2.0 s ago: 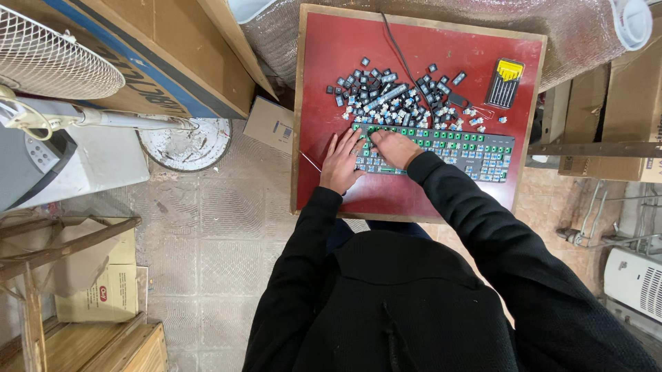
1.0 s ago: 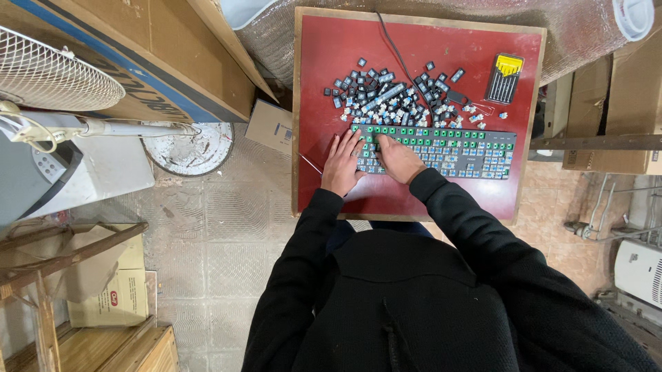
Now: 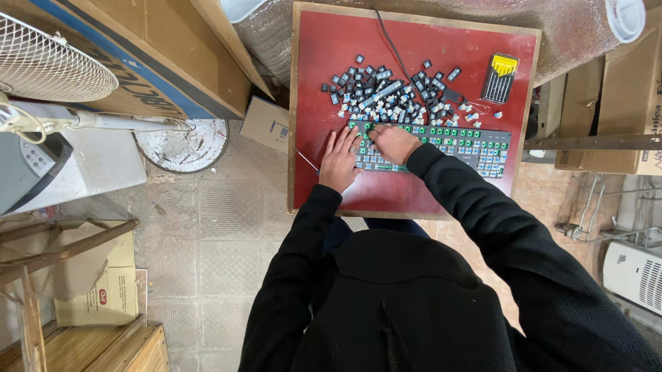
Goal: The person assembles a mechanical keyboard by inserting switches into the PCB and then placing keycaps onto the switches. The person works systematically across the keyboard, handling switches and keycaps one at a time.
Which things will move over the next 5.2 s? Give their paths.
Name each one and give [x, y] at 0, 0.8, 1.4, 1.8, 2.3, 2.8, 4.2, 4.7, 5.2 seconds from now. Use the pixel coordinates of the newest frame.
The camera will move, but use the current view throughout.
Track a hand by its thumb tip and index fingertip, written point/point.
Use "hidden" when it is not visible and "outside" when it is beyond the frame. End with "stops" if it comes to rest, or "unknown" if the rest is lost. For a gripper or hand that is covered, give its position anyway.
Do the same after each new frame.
red-handled screwdriver: [314, 167] [314, 167] [314, 167] [314, 167] [317, 178] [325, 131] [315, 142] stops
small black switch puller: [370, 132] [369, 158] [402, 164] [413, 162] [397, 149] [396, 152] [382, 136] [374, 133] [376, 141]
left hand: [362, 171]/[361, 138] [360, 166]/[359, 131] [382, 189]/[379, 187] [367, 127]/[371, 118] [332, 188]/[309, 171] [324, 150]/[319, 125] [366, 168]/[372, 123] [365, 169]/[365, 128] [366, 169]/[365, 127]
right hand: [375, 147]/[373, 138] [373, 163]/[376, 157] [408, 162]/[406, 157] [416, 165]/[416, 159] [401, 149]/[399, 153] [389, 159]/[391, 142] [382, 152]/[383, 142] [378, 148]/[377, 139] [381, 155]/[377, 139]

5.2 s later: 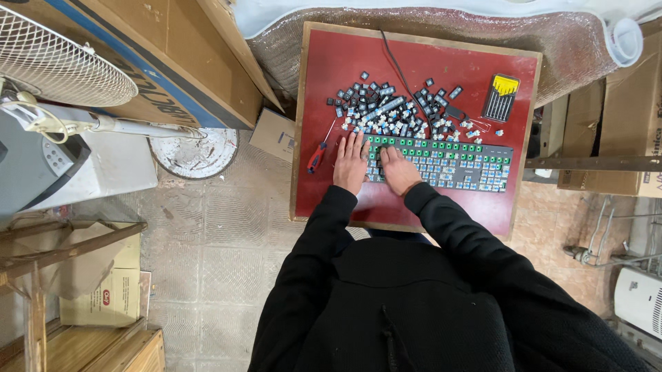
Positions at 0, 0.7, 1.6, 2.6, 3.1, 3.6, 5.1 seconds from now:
small black switch puller: [382, 153] [386, 149] [383, 149] [391, 148] [388, 148] [383, 147] [406, 153]
left hand: [371, 180]/[371, 139] [370, 179]/[372, 139] [371, 177]/[373, 138] [373, 176]/[375, 138] [373, 176]/[376, 138] [372, 177]/[375, 139] [381, 136]/[380, 131]
right hand: [386, 166]/[382, 151] [386, 161]/[392, 151] [384, 161]/[392, 154] [389, 162]/[395, 152] [385, 161]/[392, 152] [382, 158]/[387, 148] [400, 166]/[405, 154]

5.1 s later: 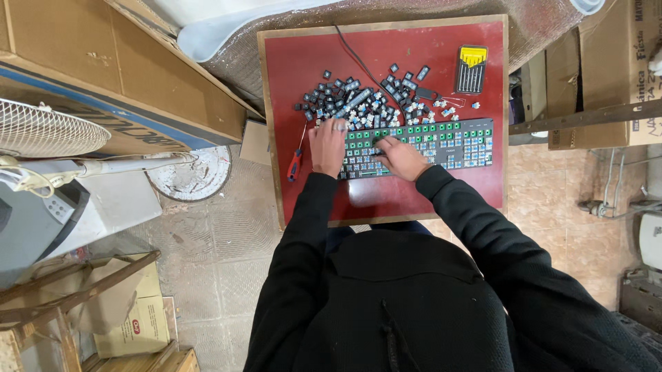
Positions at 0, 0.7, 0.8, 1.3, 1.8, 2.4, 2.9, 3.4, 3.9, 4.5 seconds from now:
small black switch puller: [378, 146] [364, 141] [364, 141] [364, 141] [363, 139] [360, 141] [373, 104] [383, 140] [375, 138] [384, 118]
left hand: [348, 134]/[347, 129] [363, 176]/[352, 140] [359, 179]/[354, 141] [360, 153]/[357, 134] [361, 158]/[349, 134] [360, 175]/[349, 133] [361, 173]/[350, 132] [358, 177]/[351, 140] stops
right hand: [374, 159]/[377, 147] [367, 155]/[368, 146] [368, 154]/[369, 144] [370, 155]/[371, 146] [368, 157]/[366, 143] [368, 153]/[364, 141] [369, 120]/[373, 107] [380, 153]/[383, 141] [375, 155]/[378, 143] [385, 128]/[386, 126]

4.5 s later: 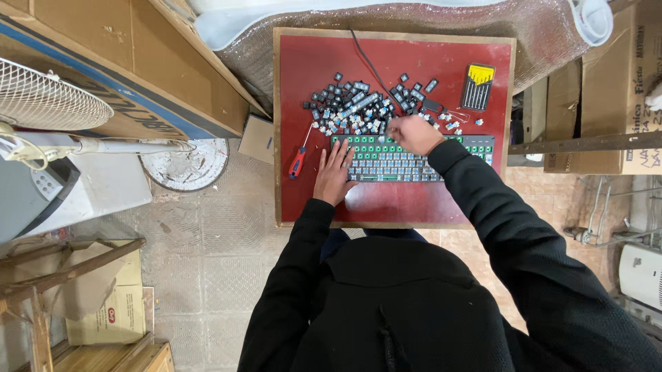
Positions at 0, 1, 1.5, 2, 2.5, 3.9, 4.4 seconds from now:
small black switch puller: [390, 127] [418, 148] [404, 139] [399, 134] [392, 132] [403, 137] [399, 133]
left hand: [357, 182]/[355, 146] [368, 124]/[370, 110] [380, 178]/[380, 143] [378, 178]/[380, 146] [381, 179]/[385, 138] [381, 181]/[392, 139] [382, 180]/[391, 138]
right hand: [390, 136]/[391, 134] [414, 154]/[416, 142] [400, 147]/[403, 135] [400, 140]/[400, 134] [394, 143]/[398, 138] stops

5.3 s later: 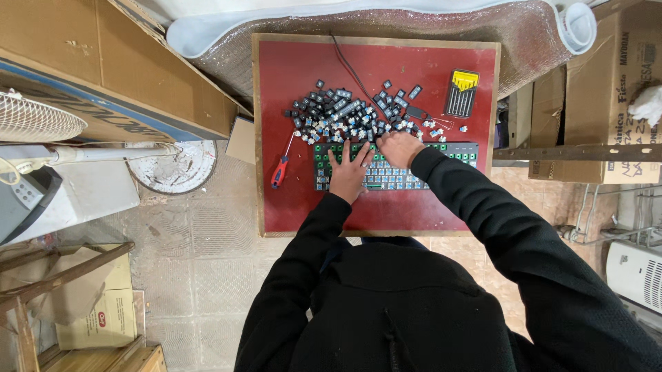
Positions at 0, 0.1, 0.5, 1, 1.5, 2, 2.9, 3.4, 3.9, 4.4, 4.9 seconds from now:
small black switch puller: [379, 143] [379, 141] [380, 138] [401, 115] [406, 150] [401, 150] [399, 152] [400, 149] [400, 150] [400, 156] [398, 155]
right hand: [382, 148]/[385, 145] [382, 147]/[386, 146] [382, 148]/[391, 145] [395, 128]/[402, 117] [403, 163]/[408, 154] [400, 161]/[405, 154] [410, 165]/[405, 157] [399, 162]/[403, 156] [408, 161]/[404, 155] [407, 167]/[403, 162] [400, 163]/[398, 156]

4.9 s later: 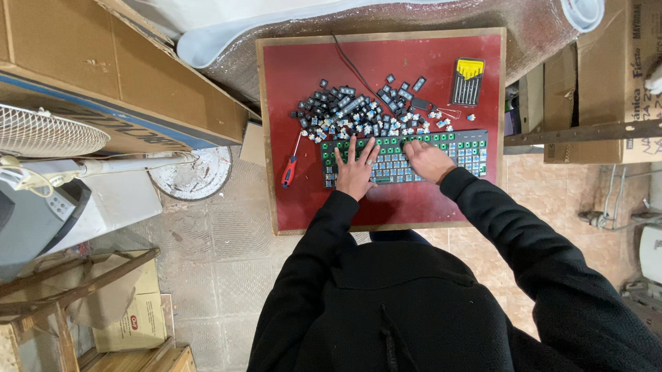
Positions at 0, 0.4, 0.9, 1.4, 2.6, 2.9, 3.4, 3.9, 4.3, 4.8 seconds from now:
small black switch puller: [405, 148] [412, 155] [416, 149] [406, 148] [406, 149] [407, 149] [408, 152] [408, 148] [401, 151] [426, 133]
left hand: [374, 184]/[381, 145] [375, 189]/[382, 149] [378, 189]/[387, 151] [399, 189]/[402, 145] [398, 193]/[405, 149] stops
right hand: [408, 156]/[406, 150] [413, 166]/[413, 152] [412, 163]/[417, 156] [411, 159]/[410, 154] [409, 162]/[415, 155] [409, 164]/[413, 154] [407, 163]/[410, 153] [408, 162]/[412, 149] [403, 159]/[404, 151] [423, 148]/[435, 144]

